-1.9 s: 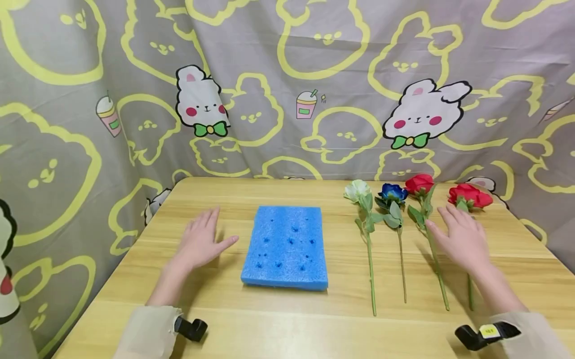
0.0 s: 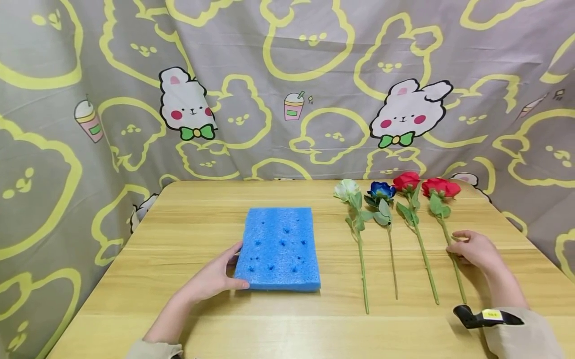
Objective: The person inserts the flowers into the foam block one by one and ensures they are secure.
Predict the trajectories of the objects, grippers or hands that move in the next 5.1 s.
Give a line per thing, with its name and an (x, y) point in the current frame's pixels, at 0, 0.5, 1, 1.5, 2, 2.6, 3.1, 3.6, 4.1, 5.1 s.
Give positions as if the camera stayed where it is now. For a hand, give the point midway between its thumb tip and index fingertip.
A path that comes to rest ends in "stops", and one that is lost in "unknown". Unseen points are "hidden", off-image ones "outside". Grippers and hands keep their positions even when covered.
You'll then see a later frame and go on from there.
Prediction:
large red rose: (447, 232) (446, 232) (453, 224) (457, 207) (441, 179) (385, 158) (353, 160) (314, 151) (281, 152) (269, 152)
right hand: (454, 243) (450, 249) (450, 240) (446, 235) (421, 220) (368, 209) (342, 211) (306, 201) (276, 197) (264, 193)

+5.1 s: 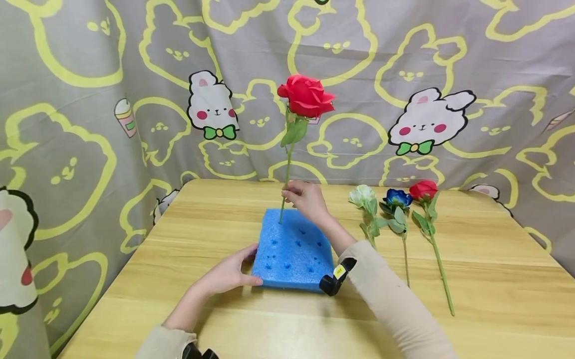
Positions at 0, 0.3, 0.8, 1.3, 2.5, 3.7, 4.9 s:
large red rose: (290, 153) (283, 157) (281, 163) stops
right hand: (282, 193) (278, 199) (278, 205) (278, 206) (312, 205) (439, 227) (444, 248)

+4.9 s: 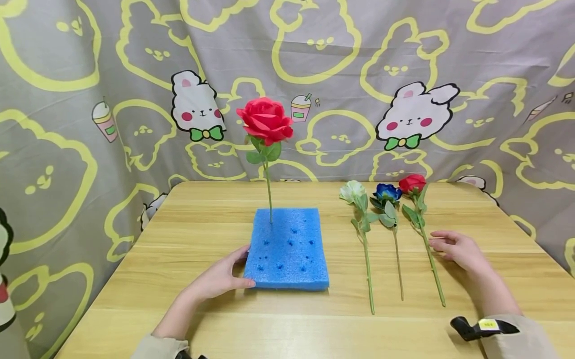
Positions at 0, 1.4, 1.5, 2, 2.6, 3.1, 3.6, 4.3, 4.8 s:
red rose with spreading leaves: (423, 232) (421, 230) (422, 227) (424, 213) (418, 191) (400, 174) (373, 166) (339, 160) (324, 146)
right hand: (433, 241) (427, 248) (426, 247) (429, 237) (414, 226) (398, 215) (372, 207) (337, 200) (320, 185)

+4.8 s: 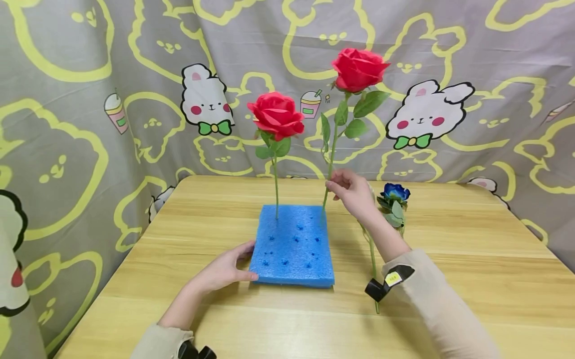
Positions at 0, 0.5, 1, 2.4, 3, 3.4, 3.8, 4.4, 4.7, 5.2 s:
red rose with spreading leaves: (334, 143) (331, 140) (328, 141) (317, 155) stops
right hand: (328, 182) (324, 177) (320, 179) (314, 196) (318, 199) (331, 201) (364, 204) (392, 225) (390, 238) (378, 248)

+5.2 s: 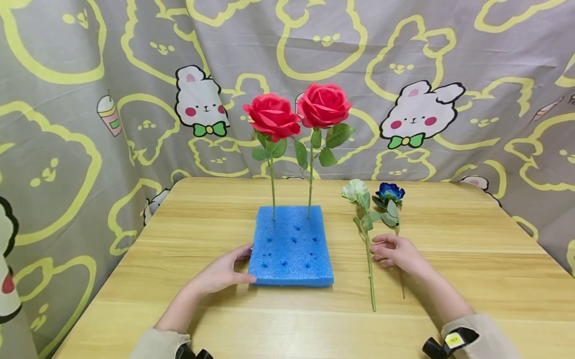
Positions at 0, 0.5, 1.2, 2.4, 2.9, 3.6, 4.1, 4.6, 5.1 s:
pale green-white rose: (367, 235) (367, 235) (366, 236) (372, 224) (386, 205) (405, 179) (407, 167) (385, 170) (350, 164)
right hand: (374, 247) (370, 247) (368, 249) (374, 243) (385, 230) (394, 220) (392, 220) (374, 225) (342, 223)

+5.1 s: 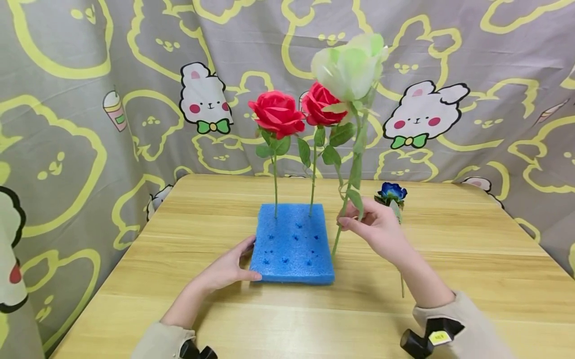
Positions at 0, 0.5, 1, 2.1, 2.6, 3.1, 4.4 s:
pale green-white rose: (353, 163) (305, 162) (285, 172) (277, 181) stops
right hand: (344, 221) (299, 216) (281, 220) (274, 227) (273, 230) (273, 231) (312, 223)

